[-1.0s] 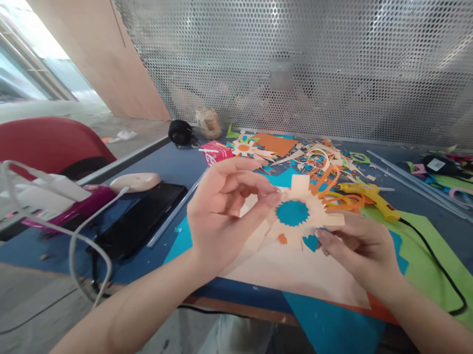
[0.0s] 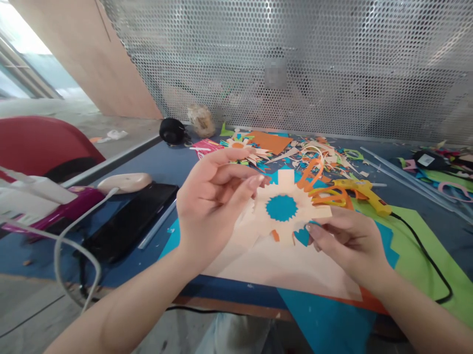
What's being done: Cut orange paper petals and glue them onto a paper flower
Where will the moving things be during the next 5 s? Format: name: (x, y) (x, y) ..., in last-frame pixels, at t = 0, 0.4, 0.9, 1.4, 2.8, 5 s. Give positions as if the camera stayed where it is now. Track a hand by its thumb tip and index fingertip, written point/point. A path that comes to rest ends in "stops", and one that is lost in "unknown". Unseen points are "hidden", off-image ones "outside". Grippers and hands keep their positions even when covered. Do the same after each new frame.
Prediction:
peach paper flower with blue center: (282, 208) (284, 210) (276, 196) (280, 217) (289, 219) (282, 210)
left hand: (263, 176)/(252, 159) (285, 202)/(267, 166) (277, 185)/(258, 165) (277, 189)/(276, 177) (304, 236)/(304, 236) (272, 198)/(274, 189)
right hand: (307, 225)/(307, 247) (308, 223)/(309, 246) (336, 189)/(321, 203) (335, 176)/(333, 179) outside (290, 196)/(285, 189)

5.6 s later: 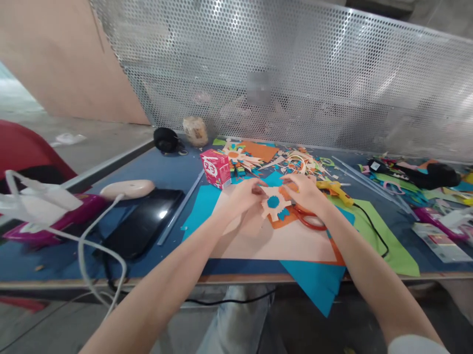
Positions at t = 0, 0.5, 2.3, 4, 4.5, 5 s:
peach paper flower with blue center: (274, 203) (275, 182) (276, 179) (271, 191) stops
peach paper strip: (251, 223) (251, 223) hidden (235, 191) stops
left hand: (267, 197)/(268, 190) (269, 181)/(262, 175) unknown
right hand: (283, 186)/(279, 182) (283, 185)/(286, 173) (284, 183)/(288, 174) (259, 293)/(250, 276) (315, 349)/(286, 291) outside

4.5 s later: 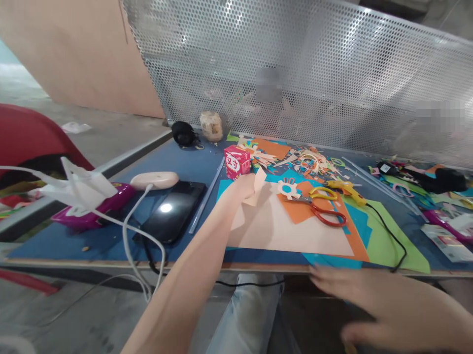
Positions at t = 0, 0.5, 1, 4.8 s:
peach paper strip: (255, 186) (255, 186) (274, 171) (285, 168)
right hand: (339, 329)/(309, 279) outside/(340, 338) (325, 201)/(312, 192) (304, 195)/(311, 198)

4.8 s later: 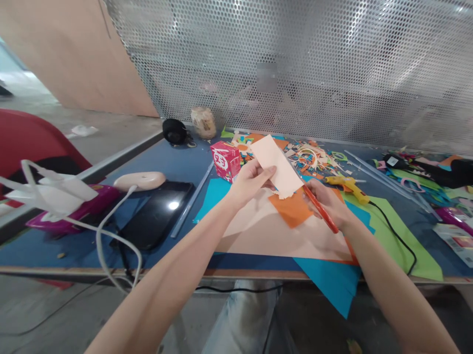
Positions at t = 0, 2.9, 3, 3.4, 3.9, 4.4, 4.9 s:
scissors with red and yellow handles: (315, 202) (342, 168) (344, 173) (314, 194) (310, 196) stops
peach paper strip: (276, 165) (273, 174) (273, 174) (258, 157) (258, 154) (258, 150) (259, 149)
left hand: (280, 169)/(275, 166) (274, 176)/(271, 171) (275, 179)/(271, 171) (268, 165)/(258, 155) (267, 163)/(257, 152) (270, 163)/(261, 150) (271, 161)/(262, 152)
right hand: (298, 195)/(306, 198) (334, 165)/(343, 169) (331, 167)/(342, 172) (302, 193)/(312, 190) (300, 202)/(309, 196) (301, 205)/(308, 200) (300, 205)/(308, 199)

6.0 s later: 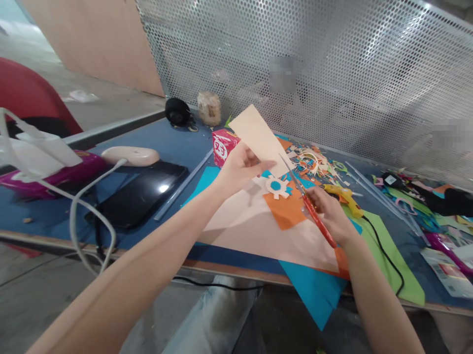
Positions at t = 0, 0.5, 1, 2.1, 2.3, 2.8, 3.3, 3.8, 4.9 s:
scissors with red and yellow handles: (307, 203) (309, 200) (311, 197) (348, 183) (338, 184) (324, 193) (314, 199) stops
peach paper strip: (260, 140) (264, 145) (259, 137) (303, 192) (304, 194) (293, 184) (272, 149) (265, 143) (266, 144)
left hand: (281, 166)/(267, 152) (260, 149)/(258, 153) (260, 141)/(254, 143) (302, 200)/(302, 197) (296, 193)/(291, 187) (292, 188)/(284, 186) (273, 157)/(267, 152) (267, 153)/(260, 151) (268, 152)/(262, 150)

